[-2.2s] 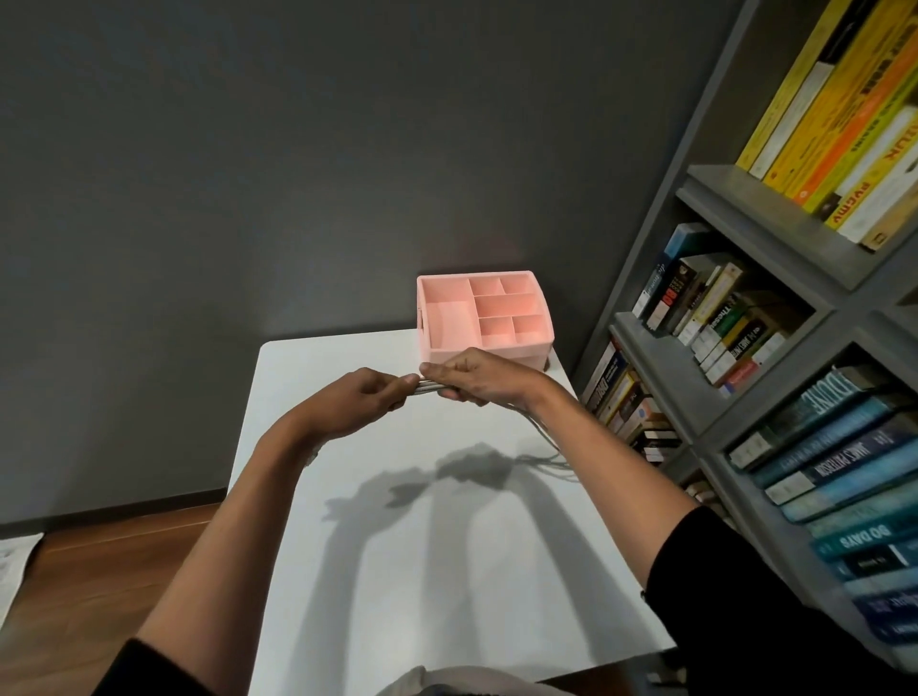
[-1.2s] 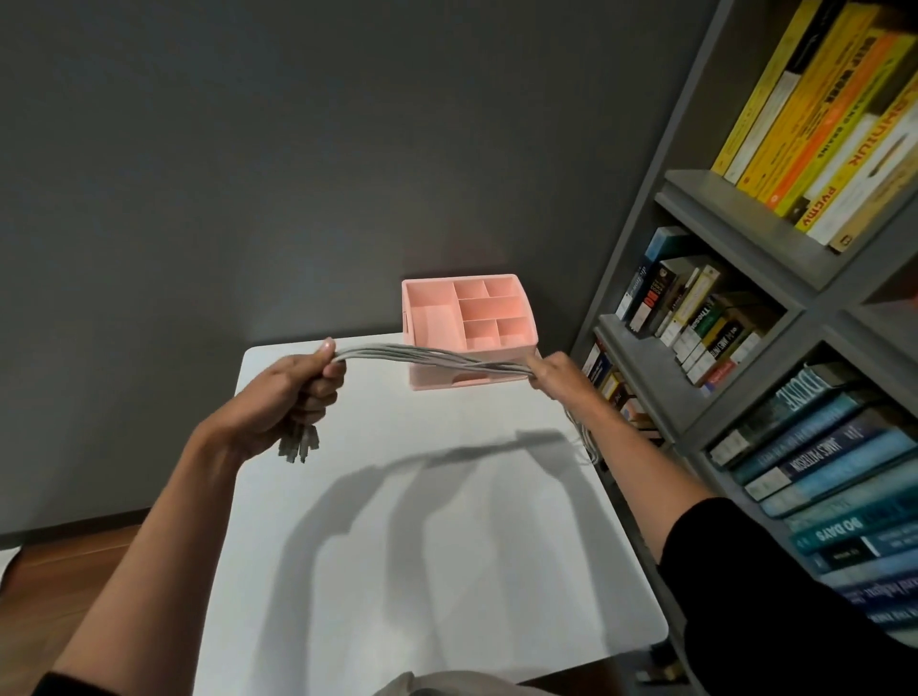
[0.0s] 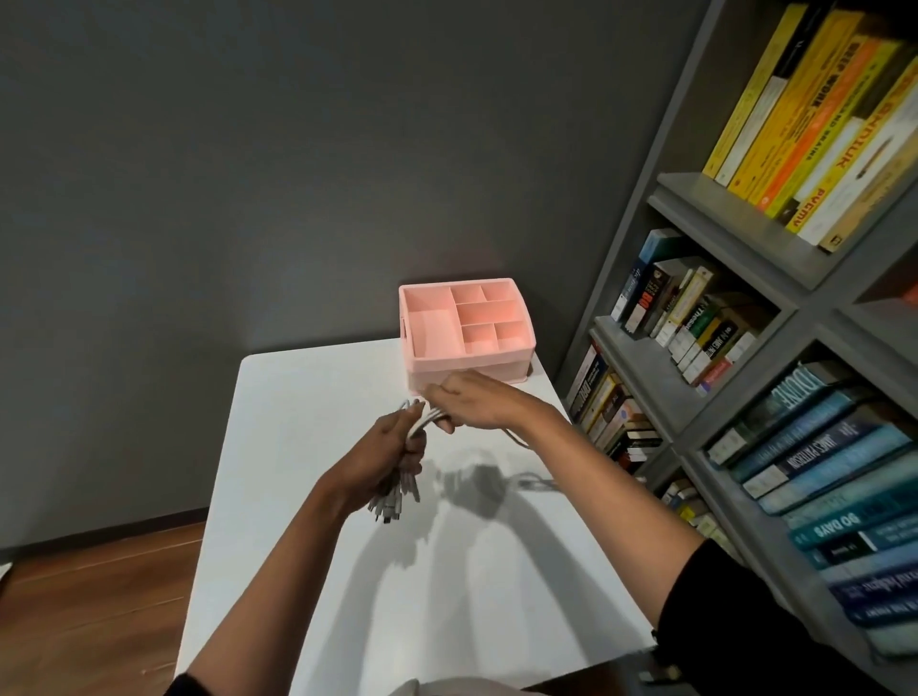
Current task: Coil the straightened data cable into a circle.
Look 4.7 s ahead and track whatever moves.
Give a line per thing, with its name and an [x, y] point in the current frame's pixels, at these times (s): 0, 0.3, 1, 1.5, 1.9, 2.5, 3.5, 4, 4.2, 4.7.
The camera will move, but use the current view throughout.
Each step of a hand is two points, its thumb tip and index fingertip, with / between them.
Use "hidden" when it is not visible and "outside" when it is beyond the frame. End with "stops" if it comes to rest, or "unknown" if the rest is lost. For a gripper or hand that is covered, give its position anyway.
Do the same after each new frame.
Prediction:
bundle of white data cables: [419, 431] [415, 451] [431, 455] [420, 448] [405, 435] [413, 424] [394, 416] [401, 372] [389, 346] [382, 352]
left hand: [420, 400]/[444, 433] [424, 428]/[419, 431] [439, 401]/[439, 413] [406, 370]/[405, 420] [386, 368]/[380, 394] [360, 360]/[371, 375] [364, 355]/[369, 387] [371, 295]/[338, 335] [329, 269]/[304, 318] [318, 290]/[299, 338]
right hand: [421, 382]/[452, 429] [444, 373]/[477, 403] [413, 362]/[443, 405] [396, 392]/[451, 416] [420, 415]/[433, 424] [411, 392]/[430, 404] [410, 379]/[438, 376] [475, 388]/[496, 411] [486, 402]/[517, 421] [496, 377]/[511, 401]

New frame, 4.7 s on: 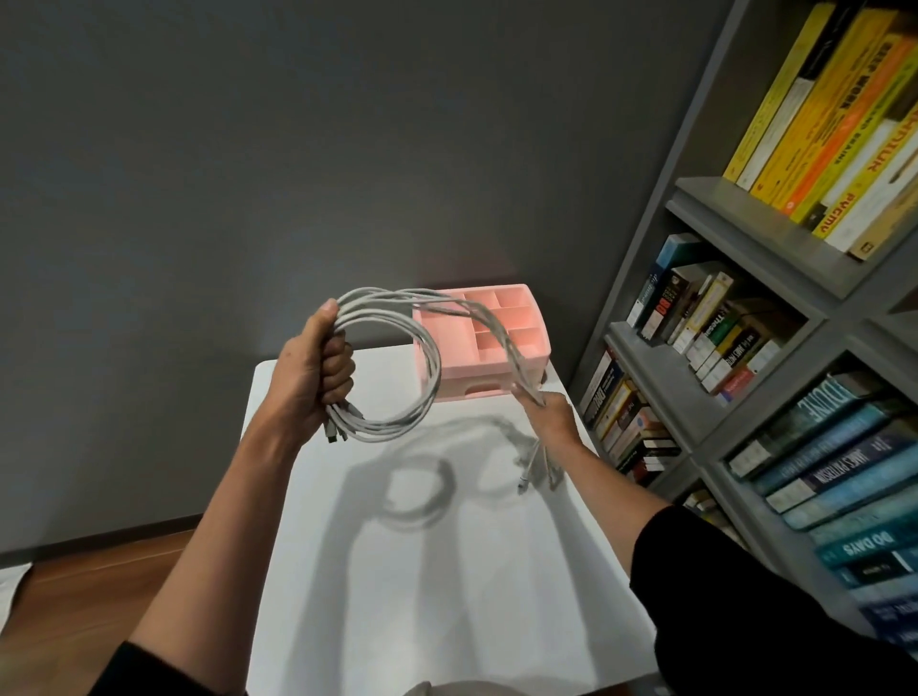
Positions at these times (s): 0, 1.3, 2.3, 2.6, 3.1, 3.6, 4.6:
bundle of white data cables: [397, 362] [350, 368] [418, 396] [412, 399] [409, 401] [419, 403] [406, 411]
left hand: [334, 301]/[316, 350] [280, 314]/[266, 361] [374, 354]/[359, 390] [389, 348]/[366, 378] [396, 338]/[372, 374] [396, 344]/[393, 387] [394, 341]/[383, 388]
right hand: [511, 386]/[527, 411] [523, 396]/[537, 420] [491, 361]/[495, 365] [458, 345]/[473, 357] [427, 365]/[445, 368] [415, 372]/[426, 371] [432, 439]/[425, 420]

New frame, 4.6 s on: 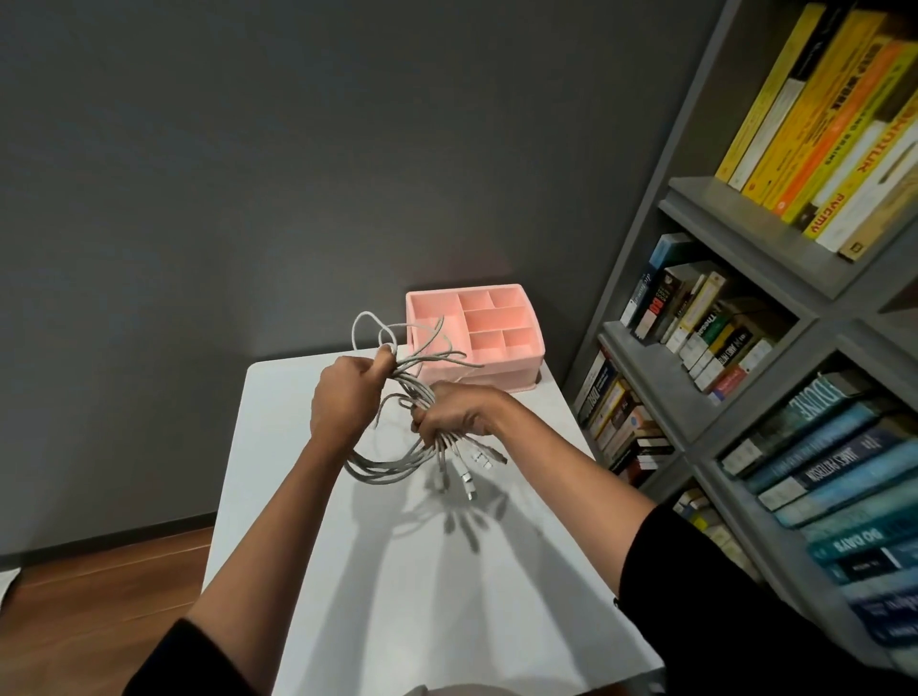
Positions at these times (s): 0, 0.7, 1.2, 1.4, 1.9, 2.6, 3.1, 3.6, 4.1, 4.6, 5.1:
bundle of white data cables: [400, 413] [382, 418] [352, 422] [347, 411] [377, 382] [389, 384] [393, 380] [404, 381] [402, 383] stops
left hand: [387, 343]/[376, 390] [348, 380]/[350, 428] [303, 378]/[306, 417] [300, 355]/[310, 393] [338, 316]/[342, 358] [338, 316]/[347, 368] [360, 306]/[354, 360] [388, 303]/[375, 361] [408, 316]/[381, 362] [386, 307]/[373, 356] [371, 313]/[357, 354]
right hand: [426, 441]/[419, 422] [431, 300]/[431, 318] [534, 377]/[527, 385] [518, 437]/[512, 432] [422, 447]/[413, 406] [378, 384]/[384, 393] [385, 356]/[394, 377] [405, 334]/[392, 349] [403, 353]/[395, 346] [408, 335]/[390, 339] [396, 347]/[383, 338]

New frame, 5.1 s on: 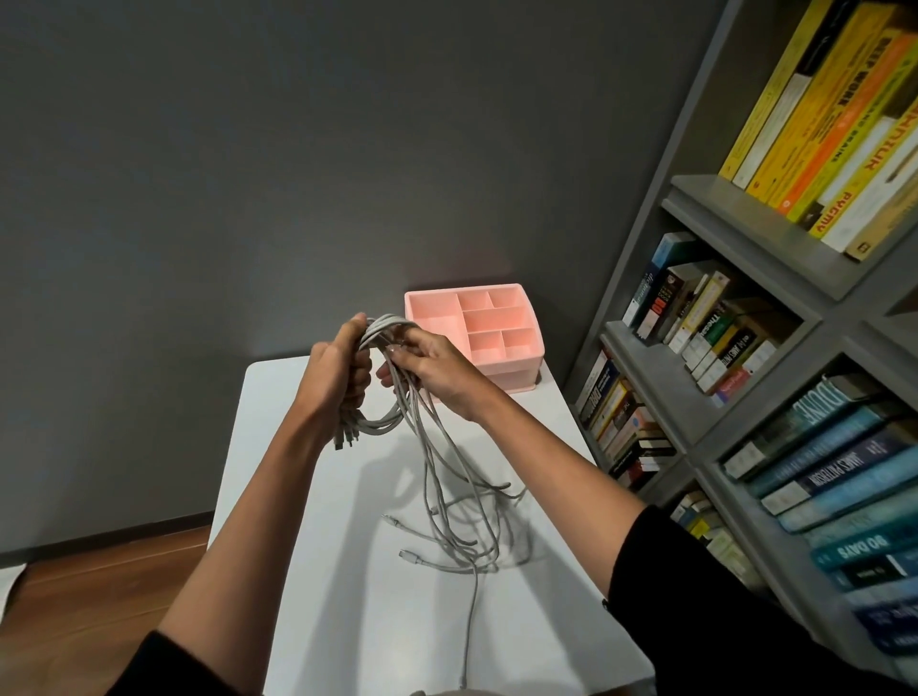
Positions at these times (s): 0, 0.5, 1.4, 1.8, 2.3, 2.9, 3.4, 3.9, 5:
bundle of white data cables: [390, 385] [395, 384] [395, 388] [389, 403] stops
left hand: [364, 315]/[349, 357] [370, 317]/[357, 354] [375, 320]/[366, 357] [373, 332]/[372, 376] [353, 336]/[359, 374] [369, 319]/[361, 359] [374, 315]/[377, 350] [385, 318]/[380, 361] [381, 320]/[363, 364]
right hand: [391, 349]/[377, 339] [400, 332]/[384, 345] [396, 344]/[386, 349] [383, 383]/[400, 393] [392, 363]/[397, 354] [404, 347]/[409, 345] [408, 343]/[408, 350] [397, 362]/[397, 367] [400, 357]/[397, 379]

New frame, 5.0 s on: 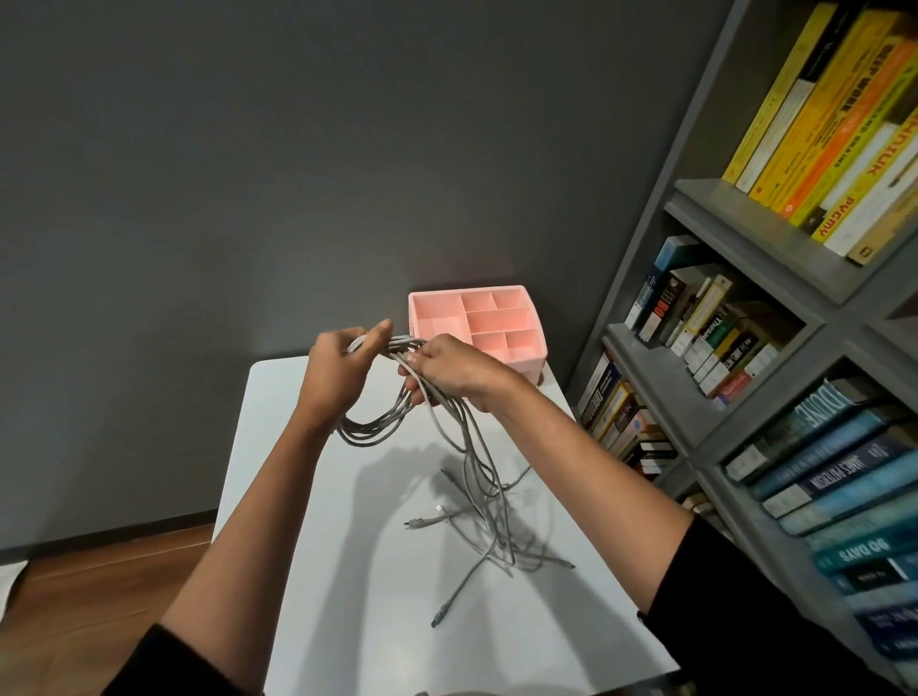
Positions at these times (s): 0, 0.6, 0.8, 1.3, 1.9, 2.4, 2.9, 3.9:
bundle of white data cables: [393, 397] [385, 405] [386, 412] [405, 410] [420, 413] [427, 409] [434, 398] [427, 411]
left hand: [387, 320]/[368, 363] [379, 333]/[384, 352] [389, 340]/[392, 365] [435, 369]/[428, 369] [438, 360]/[438, 365] [376, 293]/[423, 383] [413, 313]/[416, 374] [420, 333]/[414, 381]
right hand: [405, 356]/[402, 378] [416, 355]/[415, 355] [406, 355]/[415, 353] [429, 326]/[430, 356] [427, 325]/[428, 360] [429, 329]/[452, 354] [443, 312]/[466, 344] [430, 304]/[464, 331]

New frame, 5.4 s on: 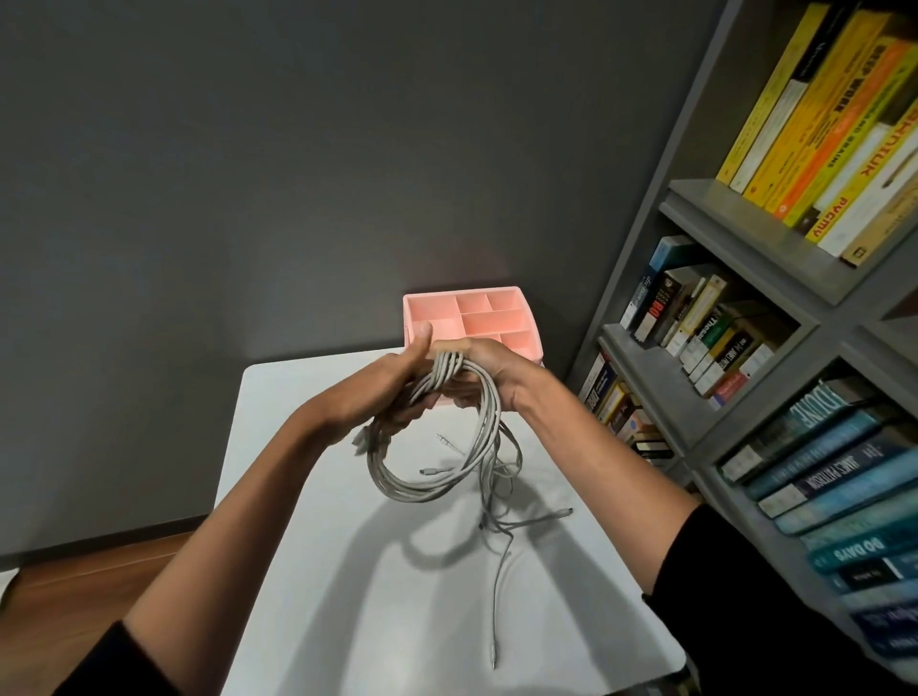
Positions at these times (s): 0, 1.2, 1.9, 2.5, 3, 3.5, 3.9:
bundle of white data cables: [438, 428] [403, 353] [427, 392] [420, 384] [417, 393] [424, 390] [433, 393]
left hand: [443, 328]/[431, 403] [378, 243]/[367, 303] [424, 327]/[403, 375] [420, 328]/[396, 379] [433, 330]/[398, 377] [445, 329]/[402, 376] [455, 335]/[437, 383]
right hand: [427, 357]/[439, 379] [456, 432]/[502, 424] [492, 352]/[502, 356] [479, 334]/[498, 346] [445, 339]/[484, 345] [442, 343]/[484, 346] [430, 356]/[453, 348]

